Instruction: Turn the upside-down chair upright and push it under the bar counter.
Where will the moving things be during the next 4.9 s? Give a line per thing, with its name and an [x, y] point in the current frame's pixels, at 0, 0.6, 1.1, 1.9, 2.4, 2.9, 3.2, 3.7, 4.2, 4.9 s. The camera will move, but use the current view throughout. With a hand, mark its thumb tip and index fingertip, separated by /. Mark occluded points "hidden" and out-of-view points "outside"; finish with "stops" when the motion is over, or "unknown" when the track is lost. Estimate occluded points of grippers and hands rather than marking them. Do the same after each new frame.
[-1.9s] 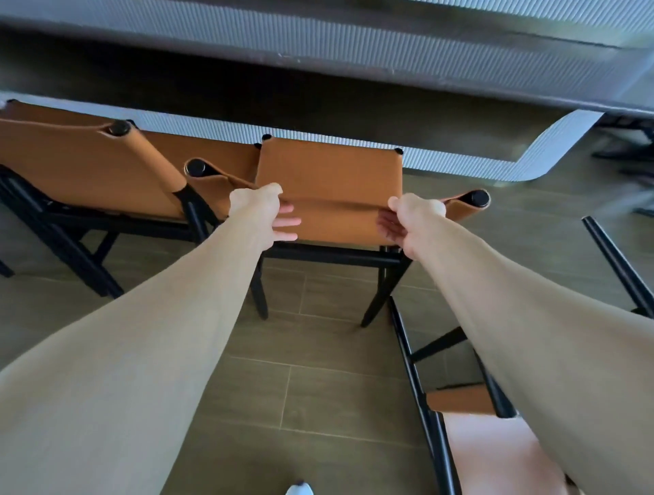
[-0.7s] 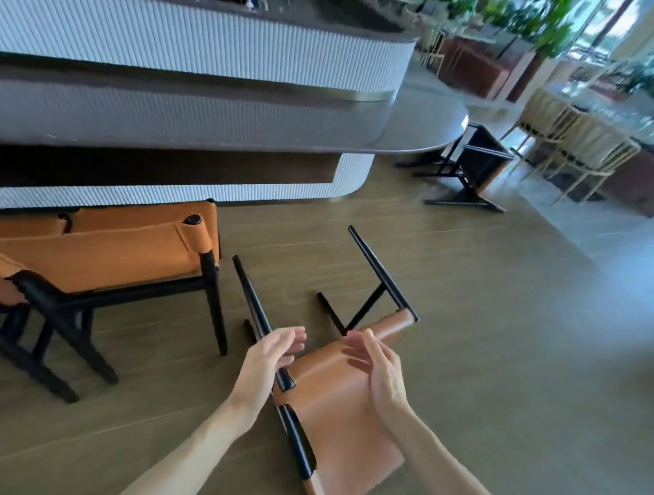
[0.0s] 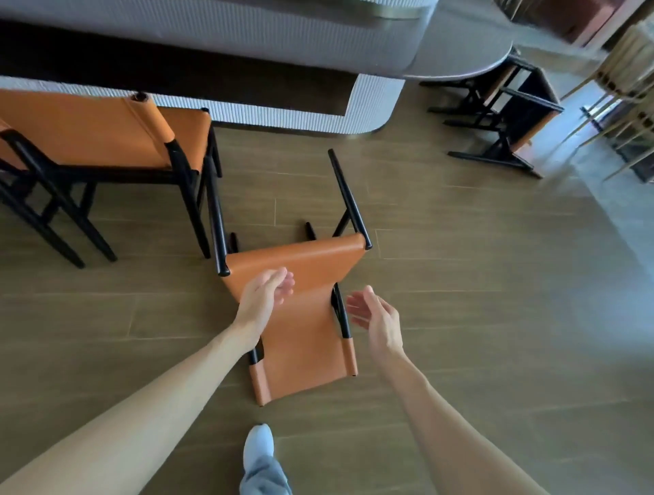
orange leather chair with black frame: [299, 298] [299, 298] [299, 298] [296, 296] [305, 261] [296, 202] [284, 168] [277, 158] stops
left hand: [283, 269]/[295, 277] [298, 382]/[299, 384] [296, 390]/[296, 395] [309, 386]/[308, 392] [318, 354]/[319, 358] [304, 242]/[301, 246] [284, 166]/[279, 169] [275, 133]/[273, 140] [373, 62]/[371, 68] outside
right hand: [365, 289]/[349, 299] [356, 363]/[351, 367] [329, 383]/[326, 391] [343, 381]/[343, 384] [373, 347]/[373, 349] [359, 240]/[361, 240] [343, 163]/[345, 166] [331, 133]/[333, 132] [386, 87]/[388, 97] outside

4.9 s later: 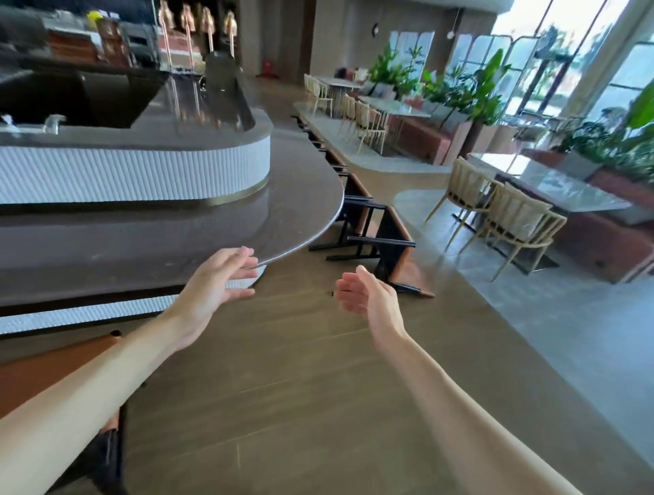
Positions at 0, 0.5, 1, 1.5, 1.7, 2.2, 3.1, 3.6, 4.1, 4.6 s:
left hand: [246, 248]/[255, 252] [433, 162]/[440, 168] [496, 134]/[495, 139] [492, 138]/[493, 142] [488, 139]/[487, 144] [452, 145]/[453, 148] [438, 180]/[439, 180] [444, 209]/[444, 210] [434, 250]/[434, 251] [440, 276]/[440, 276]
right hand: [357, 271]/[341, 281] [496, 166]/[479, 174] [546, 143]/[534, 149] [547, 142]/[538, 147] [534, 142]/[528, 146] [490, 139]/[486, 143] [436, 169]/[436, 175] [435, 197]/[435, 202] [425, 241]/[427, 244] [432, 269]/[433, 272]

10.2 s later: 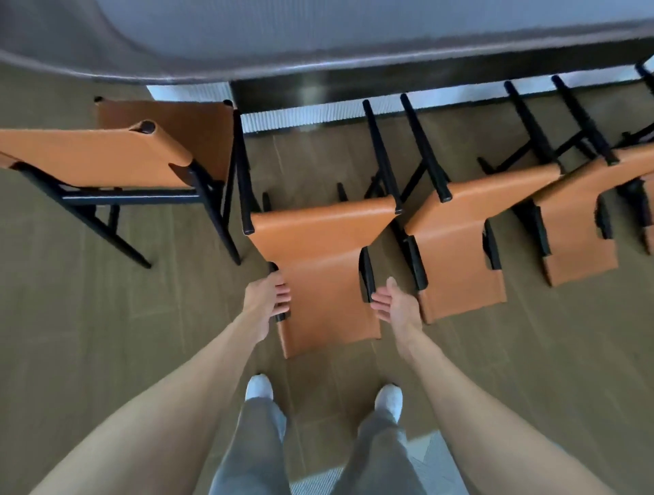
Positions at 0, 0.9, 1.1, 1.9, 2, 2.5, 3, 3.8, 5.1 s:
orange leather chair with black frame: [320, 260] [320, 260] [320, 260] [319, 262] [318, 261] [321, 236] [327, 202] [315, 135] [320, 145]
left hand: [281, 275]/[285, 282] [308, 335]/[308, 334] [311, 338]/[313, 341] [314, 338]/[318, 341] [313, 339]/[318, 343] [315, 331]/[316, 330] [319, 274]/[314, 274] [294, 124]/[289, 128] [562, 196]/[556, 199]
right hand: [388, 281]/[374, 292] [346, 332]/[346, 334] [346, 332]/[347, 335] [353, 332]/[350, 337] [352, 331]/[351, 337] [368, 319]/[371, 321] [392, 266]/[390, 264] [358, 118]/[360, 124] outside

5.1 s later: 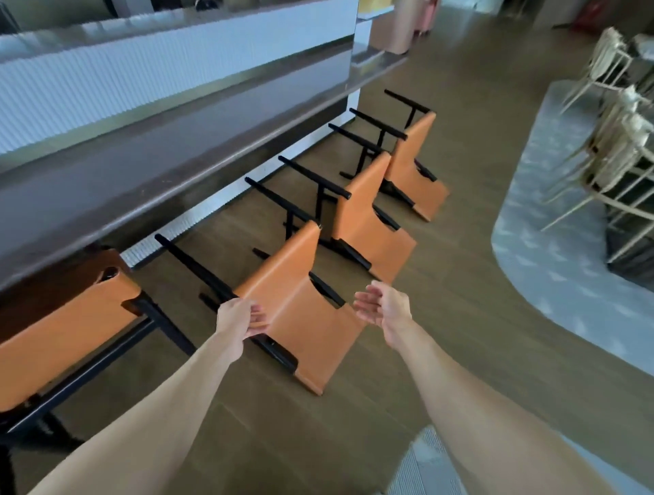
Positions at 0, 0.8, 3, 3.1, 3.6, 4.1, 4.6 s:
orange leather chair with black frame: [291, 301] [291, 301] [278, 295] [278, 289] [279, 272] [263, 248] [228, 221]
left hand: [255, 305]/[258, 306] [330, 261]/[336, 263] unknown
right hand: [370, 288]/[365, 293] [395, 238]/[391, 243] [361, 323]/[362, 324] [361, 317]/[358, 320] [369, 297]/[363, 299] [333, 241]/[328, 246] [277, 191]/[273, 190]

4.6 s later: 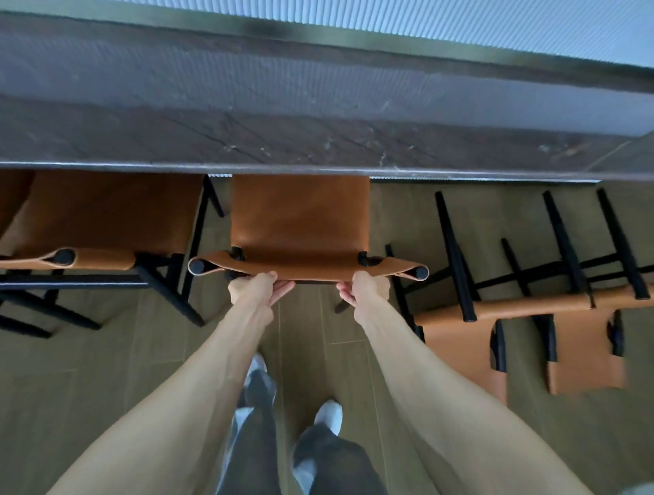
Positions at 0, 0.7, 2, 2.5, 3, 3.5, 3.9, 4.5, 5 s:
orange leather chair with black frame: [299, 240] [300, 219] hidden [428, 257] [428, 257] hidden hidden hidden hidden
orange leather chair with black frame: [465, 337] [465, 337] [465, 337] [465, 337] [465, 337] [465, 337] [465, 337] [458, 367] [508, 373]
left hand: [275, 280]/[270, 273] [301, 239]/[303, 244] outside outside [602, 477]/[611, 475] [485, 425]/[480, 425] [456, 424]/[455, 423] [463, 414]/[460, 410] [506, 458]/[498, 456]
right hand: [361, 284]/[357, 280] [377, 250]/[368, 251] outside outside [648, 451]/[635, 451] [511, 422]/[507, 424] [487, 423]/[477, 424] [486, 409]/[483, 413] [535, 450]/[527, 453]

